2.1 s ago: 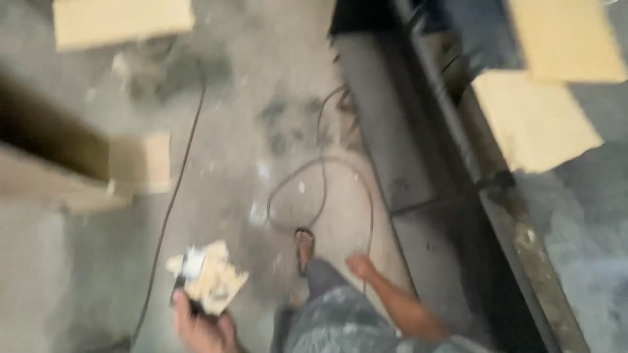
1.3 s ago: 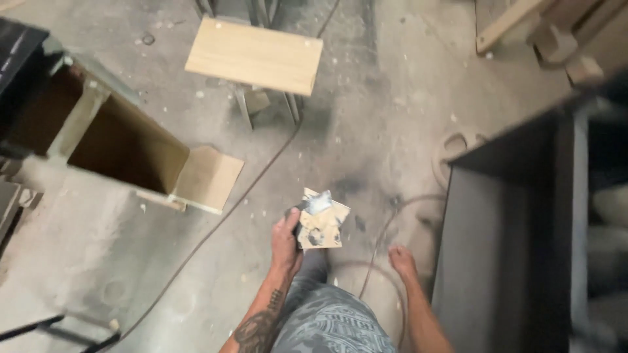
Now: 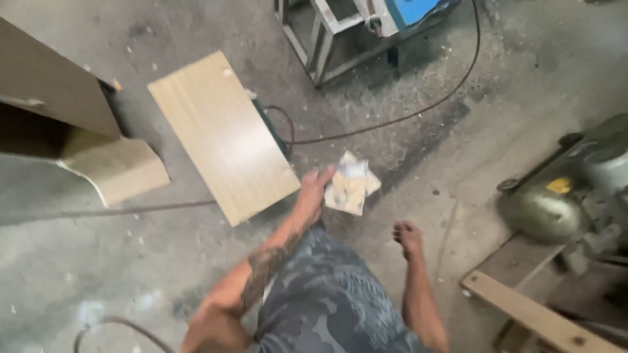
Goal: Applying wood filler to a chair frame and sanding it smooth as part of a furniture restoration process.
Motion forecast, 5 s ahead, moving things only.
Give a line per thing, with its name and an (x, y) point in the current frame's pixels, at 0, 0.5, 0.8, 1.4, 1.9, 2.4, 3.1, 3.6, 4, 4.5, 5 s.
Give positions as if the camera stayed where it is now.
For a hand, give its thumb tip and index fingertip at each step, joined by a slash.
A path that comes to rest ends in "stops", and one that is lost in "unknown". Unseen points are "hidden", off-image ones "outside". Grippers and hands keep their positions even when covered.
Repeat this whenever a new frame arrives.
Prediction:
wide metal scraper loaded with filler: (346, 188) (354, 105) (345, 79) outside outside outside outside outside outside outside outside
black scraper with filler-coated edge: (360, 177) (360, 90) (349, 65) outside outside outside outside outside outside outside outside
left hand: (337, 163)/(342, 170) (337, 96)/(341, 102) (324, 75)/(328, 76) outside outside outside outside outside outside outside outside
right hand: (404, 219)/(399, 223) (419, 165)/(416, 169) (419, 96)/(417, 101) (312, 4)/(312, 14) outside outside outside outside outside outside outside

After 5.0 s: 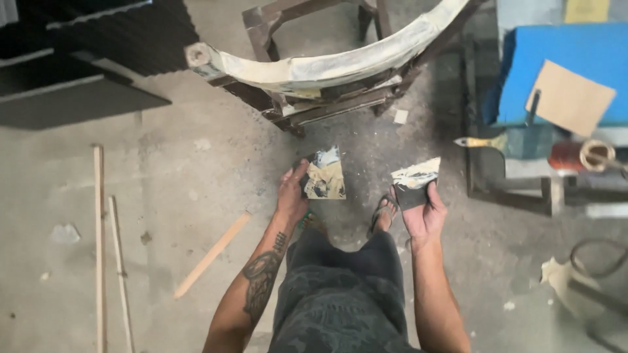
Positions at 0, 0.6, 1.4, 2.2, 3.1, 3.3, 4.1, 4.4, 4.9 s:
wide metal scraper loaded with filler: (323, 176) (342, 144) (336, 147) (332, 136) (309, 117) stops
black scraper with filler-coated edge: (415, 183) (406, 129) (361, 145) (362, 155) (409, 81) (405, 72) (396, 76) (417, 63) (416, 60)
left hand: (304, 166)/(299, 169) (329, 141)/(321, 147) (328, 148)/(333, 156) (320, 136)/(323, 144) (303, 118)/(296, 100) stops
right hand: (425, 183)/(420, 168) (432, 124)/(411, 111) (358, 153)/(355, 141) (364, 153)/(358, 141) (411, 91)/(415, 63) (394, 82)/(406, 60) (391, 86)/(399, 64) (404, 73)/(415, 52) (409, 68)/(419, 44)

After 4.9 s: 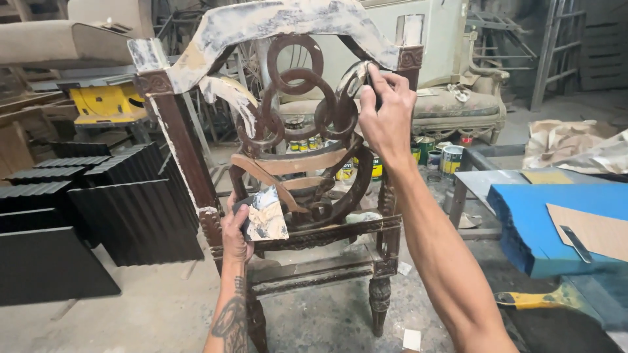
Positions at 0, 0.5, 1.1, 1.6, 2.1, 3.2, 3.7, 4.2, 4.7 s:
black scraper with filler-coated edge: (371, 88) (349, 123) (386, 90) (384, 100) (380, 104) (369, 86) (367, 86) stops
right hand: (365, 95)/(369, 70) (341, 130)/(345, 103) (374, 94)/(377, 76) (376, 106)/(373, 82) (372, 108)/(376, 87) (360, 94)/(365, 69) (360, 94)/(363, 71) (356, 101)/(357, 76) (351, 103)/(354, 75)

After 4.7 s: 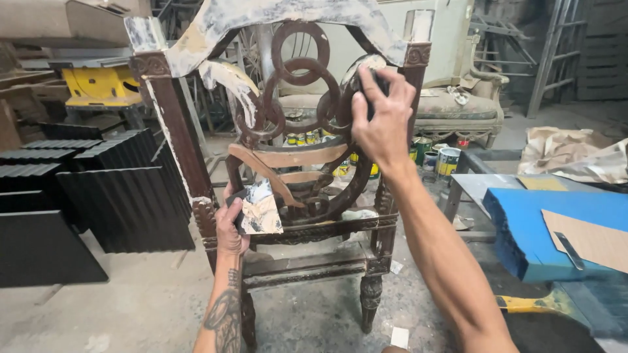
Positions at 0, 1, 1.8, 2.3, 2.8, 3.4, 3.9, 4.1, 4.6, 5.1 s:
black scraper with filler-coated edge: (371, 83) (380, 116) (377, 95) (375, 90) (383, 94) (380, 96) (375, 102) (384, 108) (386, 106) (384, 101)
right hand: (355, 96)/(360, 67) (367, 112)/(375, 91) (361, 101)/(374, 74) (368, 92)/(373, 70) (371, 98)/(383, 77) (373, 104)/(380, 80) (363, 107)/(380, 84) (375, 111)/(385, 86) (374, 108)/(383, 81) (374, 108)/(381, 82)

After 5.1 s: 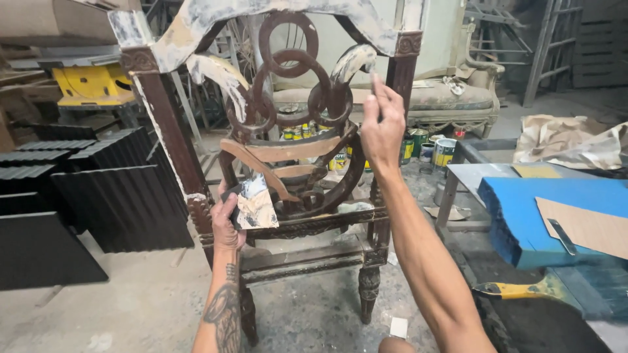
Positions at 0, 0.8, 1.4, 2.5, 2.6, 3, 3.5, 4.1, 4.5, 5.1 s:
black scraper with filler-coated edge: (376, 90) (378, 81) (375, 101) (363, 72) (365, 77) (359, 81) (365, 98) (355, 99) (354, 120) (359, 103)
right hand: (366, 97)/(372, 70) (368, 86)/(374, 62) (365, 105)/(364, 82) (356, 100)/(344, 85) (357, 107)/(346, 89) (353, 111)/(340, 96) (354, 124)/(344, 111) (343, 115)/(334, 88) (343, 139)/(333, 115) (351, 112)/(342, 87)

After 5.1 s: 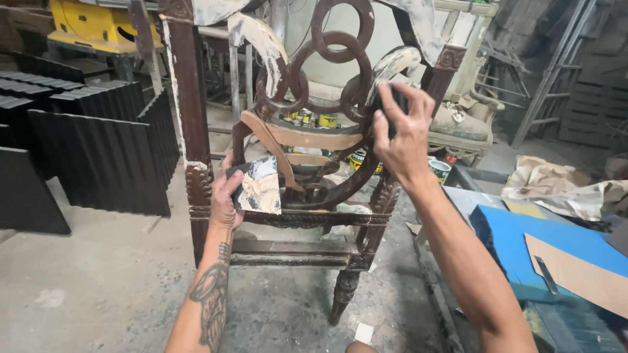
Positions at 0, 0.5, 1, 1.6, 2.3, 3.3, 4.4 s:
wide metal scraper loaded with filler: (257, 186) (256, 185) (284, 212) (299, 223) (260, 185) (261, 171) (261, 172)
black scraper with filler-coated edge: (392, 105) (392, 108) (340, 231) (331, 236) (423, 127) (396, 84) (392, 87)
left hand: (245, 176)/(245, 153) (240, 173)/(239, 152) (265, 211)/(275, 223) (283, 218)/(295, 219) (241, 172)/(232, 155) (243, 157)/(255, 154) (242, 156)/(253, 152)
right hand: (382, 112)/(380, 84) (380, 121)/(377, 96) (331, 249)/(323, 226) (321, 253)/(313, 236) (397, 146)/(395, 138) (398, 112)/(374, 106) (389, 115)/(371, 107)

